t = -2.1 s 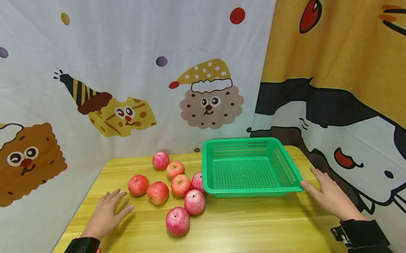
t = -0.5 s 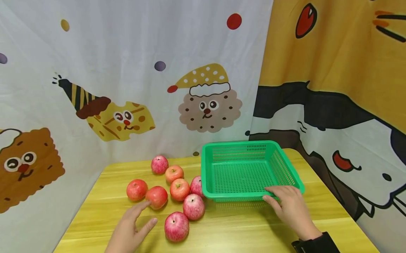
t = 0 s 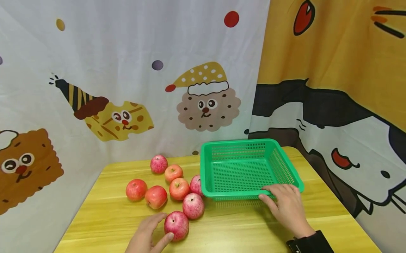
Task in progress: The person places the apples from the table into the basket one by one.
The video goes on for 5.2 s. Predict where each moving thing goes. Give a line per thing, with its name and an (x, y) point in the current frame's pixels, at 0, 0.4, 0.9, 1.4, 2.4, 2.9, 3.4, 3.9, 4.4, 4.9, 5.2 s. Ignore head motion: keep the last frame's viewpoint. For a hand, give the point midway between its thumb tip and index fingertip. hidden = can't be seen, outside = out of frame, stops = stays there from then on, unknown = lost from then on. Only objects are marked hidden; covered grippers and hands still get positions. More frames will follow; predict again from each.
dark pink apple: (176, 226) (177, 224) (179, 226) (179, 226) (181, 210) (220, 178) (230, 186) (242, 187) stops
pale pink mottled apple: (193, 206) (193, 206) (193, 206) (193, 206) (193, 206) (193, 206) (193, 206) (193, 206) (199, 218) (202, 197) (219, 187)
left hand: (171, 225) (182, 225) (186, 226) (185, 226) (188, 209) (227, 178) (231, 184) (206, 193) (205, 217) (210, 194) (227, 185)

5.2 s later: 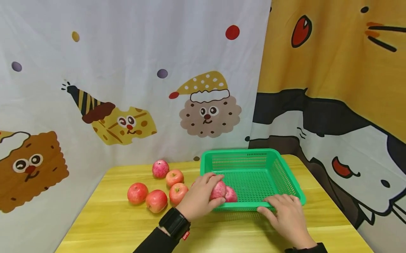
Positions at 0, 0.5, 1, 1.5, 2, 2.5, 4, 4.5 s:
pale pink mottled apple: (218, 190) (226, 196) (226, 195) (226, 195) (225, 195) (221, 192) stops
left hand: (226, 190) (229, 194) (229, 193) (228, 193) (228, 193) (227, 188) (190, 188) (189, 196)

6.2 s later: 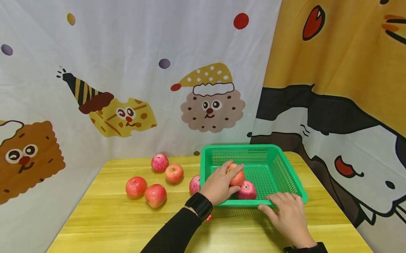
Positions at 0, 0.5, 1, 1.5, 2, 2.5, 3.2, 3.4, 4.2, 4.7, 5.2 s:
red-orange apple with stem: (236, 175) (240, 178) (248, 184) stops
pink streaked apple: (195, 186) (195, 186) (195, 186) (196, 186) (196, 187) (197, 189) (217, 186) (222, 187) (225, 192) stops
left hand: (243, 178) (241, 184) (223, 173) (206, 180) (200, 185) (202, 189) (221, 183) (226, 185) (223, 185) (190, 177) (180, 182)

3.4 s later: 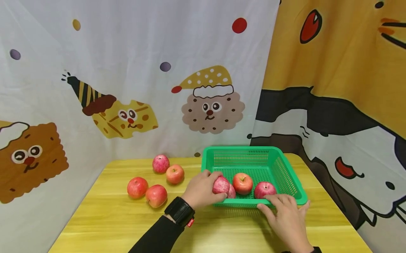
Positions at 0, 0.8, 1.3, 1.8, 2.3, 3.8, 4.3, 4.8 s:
red apple: (156, 196) (156, 196) (156, 196) (152, 196) (143, 199) (221, 175) (231, 177) (231, 177)
left hand: (225, 185) (223, 186) (190, 177) (180, 183) (154, 195) (229, 175) (228, 178) (227, 181)

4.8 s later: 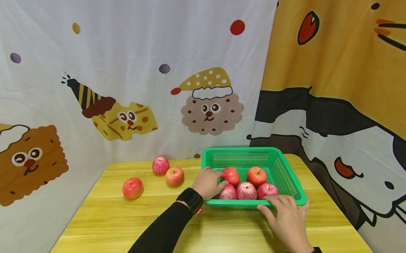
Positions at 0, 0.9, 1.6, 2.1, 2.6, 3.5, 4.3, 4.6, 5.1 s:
small orange-red apple: (175, 176) (175, 176) (175, 176) (175, 176) (175, 176) (175, 176) (181, 178) (184, 170) (218, 178)
left hand: (227, 182) (227, 181) (226, 180) (220, 172) (214, 171) (206, 185) (186, 177) (189, 167) (225, 178)

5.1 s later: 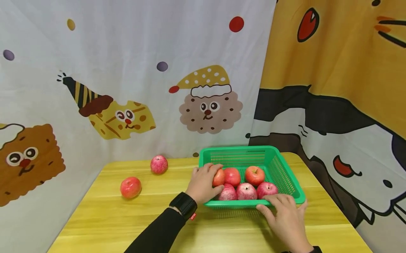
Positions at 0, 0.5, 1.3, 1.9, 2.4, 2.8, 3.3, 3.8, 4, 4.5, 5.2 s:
left hand: (224, 177) (224, 178) (223, 182) (221, 180) (211, 176) (206, 180) (209, 189) (209, 189) (209, 188) (204, 193) (136, 177)

